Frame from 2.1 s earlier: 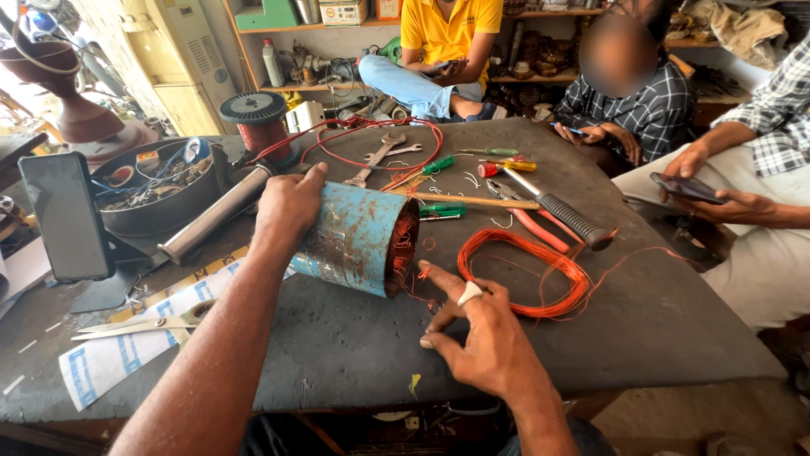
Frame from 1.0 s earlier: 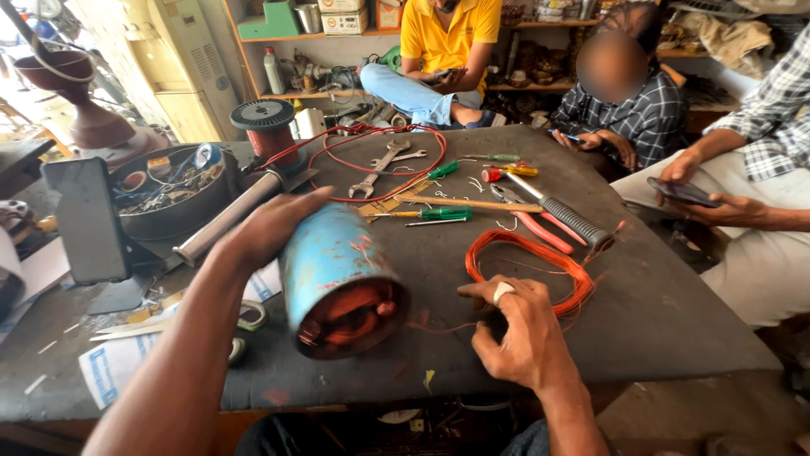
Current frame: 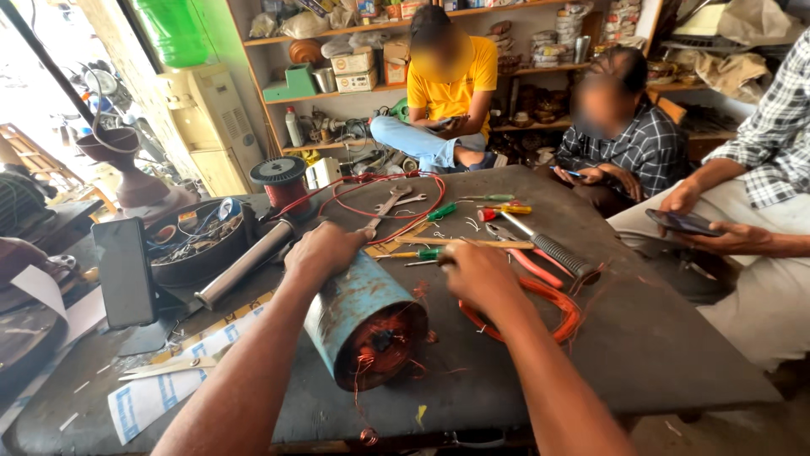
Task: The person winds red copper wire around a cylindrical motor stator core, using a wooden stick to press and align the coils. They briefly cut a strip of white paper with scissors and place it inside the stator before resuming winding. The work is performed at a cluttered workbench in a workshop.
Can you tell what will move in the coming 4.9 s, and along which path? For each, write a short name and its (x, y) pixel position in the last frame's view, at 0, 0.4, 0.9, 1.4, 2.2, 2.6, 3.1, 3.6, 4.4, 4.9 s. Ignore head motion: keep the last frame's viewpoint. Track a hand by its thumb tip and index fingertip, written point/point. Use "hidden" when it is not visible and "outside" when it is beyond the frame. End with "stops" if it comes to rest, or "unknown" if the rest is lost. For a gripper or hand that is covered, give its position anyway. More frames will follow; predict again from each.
blue cylindrical motor stator: (363, 319) (358, 325) (362, 329) (345, 336) (354, 319) (354, 327) (348, 338) (355, 336) (355, 332) (360, 332)
long thin metal bolt: (428, 263) (436, 266) hidden hidden (421, 269) (421, 293) (420, 328) (432, 322) stops
left hand: (370, 233)/(340, 246) (348, 237)/(337, 254) (348, 244)/(339, 254) (306, 256)/(316, 272) (327, 242)/(327, 258) (339, 241)/(332, 252) (316, 252)/(323, 267) (334, 303)/(348, 301) (327, 298)/(340, 277) (330, 301)/(345, 271)
right hand: (446, 273)/(445, 262) (446, 269)/(438, 263) (419, 321)/(411, 299) (412, 311)/(411, 293) (438, 267)/(436, 256) (416, 325)/(413, 318) (430, 327)/(420, 320) (425, 306)/(420, 293) (387, 406)/(388, 369) (371, 407)/(374, 378)

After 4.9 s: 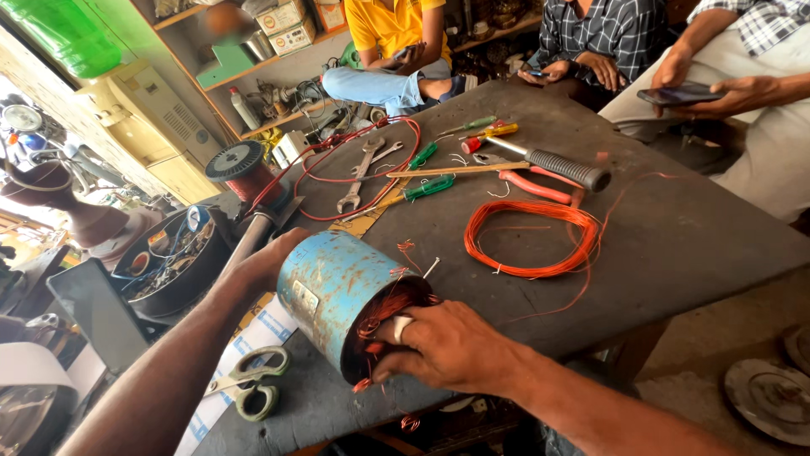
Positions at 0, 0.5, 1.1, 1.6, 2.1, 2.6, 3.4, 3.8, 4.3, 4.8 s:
blue cylindrical motor stator: (351, 304) (355, 293) (356, 281) (357, 286) (336, 331) (336, 331) (351, 318) (346, 318) (341, 322) (336, 326)
scissors with pale green handles: (235, 379) (235, 379) (235, 379) (235, 379) (235, 379) (169, 414) (229, 378) (262, 358) stops
left hand: (317, 277)/(324, 243) (335, 248)/(342, 240) (326, 249)/(333, 226) (324, 248)/(329, 226) (268, 307)/(255, 284) (250, 338)/(224, 320) (306, 277)/(319, 257) (302, 277)/(311, 260) (288, 282)/(301, 278) (281, 291)/(293, 291)
right hand: (381, 378)/(377, 348) (389, 342)/(400, 326) (407, 310)/(410, 291) (396, 324)/(397, 316) (441, 359)/(447, 319) (426, 397)/(437, 313) (410, 380)/(417, 352) (400, 356)/(400, 349) (419, 366)/(399, 341) (408, 357)/(403, 345)

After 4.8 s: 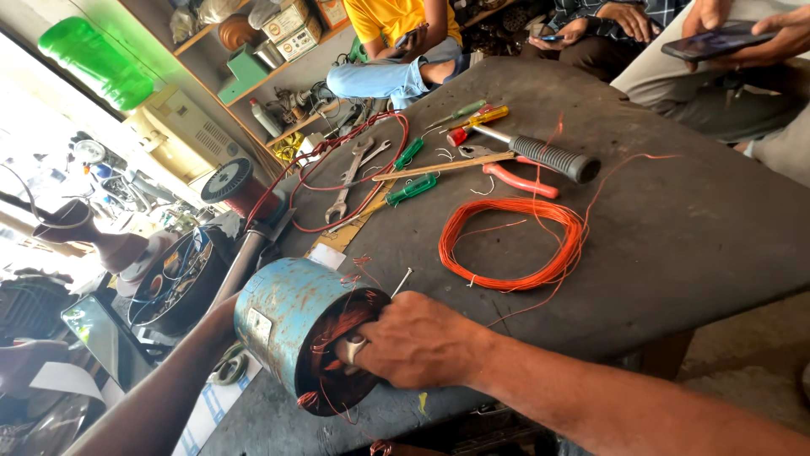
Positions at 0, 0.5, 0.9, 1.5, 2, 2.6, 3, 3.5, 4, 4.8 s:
blue cylindrical motor stator: (310, 333) (319, 321) (314, 328) (320, 325) (316, 331) (317, 325) (313, 325) (391, 305) (334, 300) (330, 325)
left hand: (286, 295)/(298, 295) (294, 290)/(310, 276) (293, 287)/(307, 282) (291, 283)/(303, 281) (291, 281)/(304, 279) (292, 281)/(304, 279) (286, 286)/(295, 288) (273, 293)/(285, 287) (318, 295)/(327, 280) (318, 301)/(333, 284)
right hand: (357, 369)/(357, 355) (378, 362)/(370, 322) (389, 388)/(378, 359) (375, 388)/(377, 358) (382, 395)/(378, 363) (365, 402)/(377, 368) (367, 392)/(375, 365) (426, 390)/(436, 357) (379, 346)/(383, 324) (414, 380)/(395, 356)

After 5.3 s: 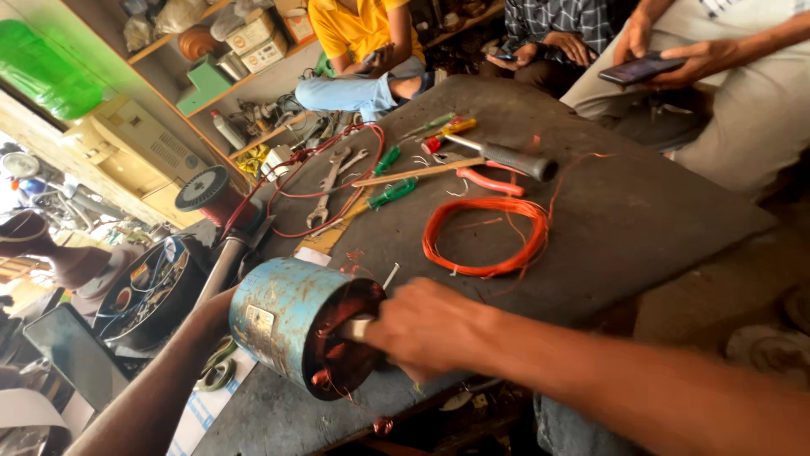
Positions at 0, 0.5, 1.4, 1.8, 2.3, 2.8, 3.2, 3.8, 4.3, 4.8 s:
left hand: (281, 298)/(293, 286) (276, 303)/(288, 299) (287, 308)/(299, 302) (277, 295)/(289, 290) (287, 298)/(300, 296) (277, 309)/(288, 288) (269, 289)/(284, 286) (265, 294)/(278, 286) (278, 290)/(291, 295) (277, 289)/(291, 284)
right hand: (398, 354)/(377, 337) (355, 368)/(352, 347) (355, 352)/(361, 342) (353, 349)/(360, 347) (353, 353)/(363, 353) (350, 356)/(360, 352) (350, 358)/(357, 348) (349, 359)/(352, 349) (345, 358)/(361, 358) (359, 354)/(361, 337)

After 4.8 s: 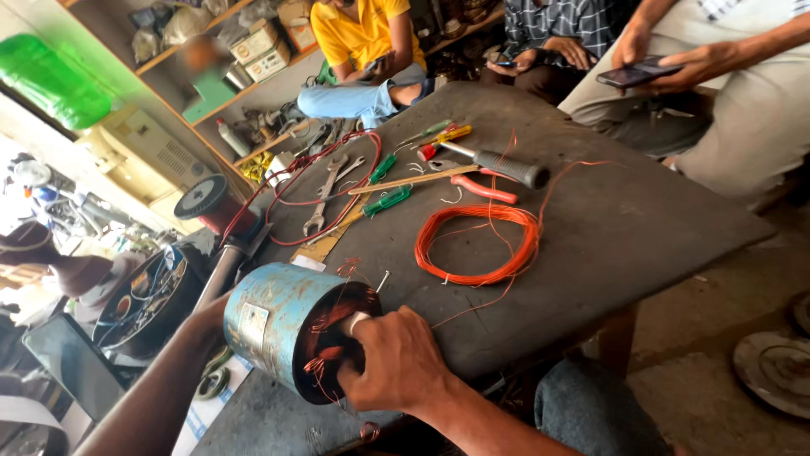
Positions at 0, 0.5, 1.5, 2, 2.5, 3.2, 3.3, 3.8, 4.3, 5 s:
left hand: (272, 294)/(286, 288) (275, 303)/(287, 304) (264, 306)/(276, 302) (265, 308)/(277, 304) (268, 308)/(280, 304) (274, 311)/(286, 303) (276, 311)/(288, 304) (274, 318)/(285, 308) (279, 321)/(284, 302) (283, 332)/(291, 310)
right hand: (352, 366)/(354, 348) (350, 366)/(355, 351) (338, 371)/(349, 360) (344, 375)/(351, 358) (347, 372)/(355, 358) (350, 367)/(358, 357) (347, 366)/(360, 358) (346, 375)/(357, 365) (342, 376)/(356, 359) (340, 366)/(348, 359)

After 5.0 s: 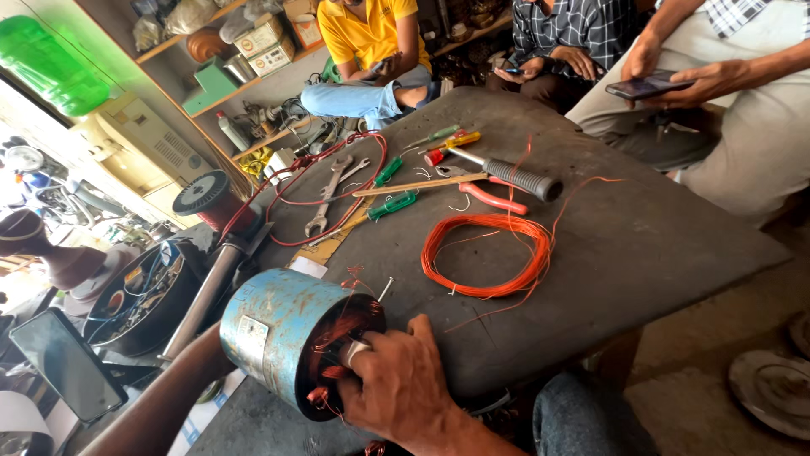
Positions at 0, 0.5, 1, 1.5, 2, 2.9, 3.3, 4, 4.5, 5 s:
left hand: (282, 337)/(291, 314) (283, 320)/(293, 306) (288, 328)/(299, 312) (286, 327)/(299, 316) (294, 313)/(308, 317) (267, 310)/(278, 298) (261, 320)/(275, 316) (259, 318)/(273, 312) (265, 313)/(278, 306) (262, 306)/(274, 303)

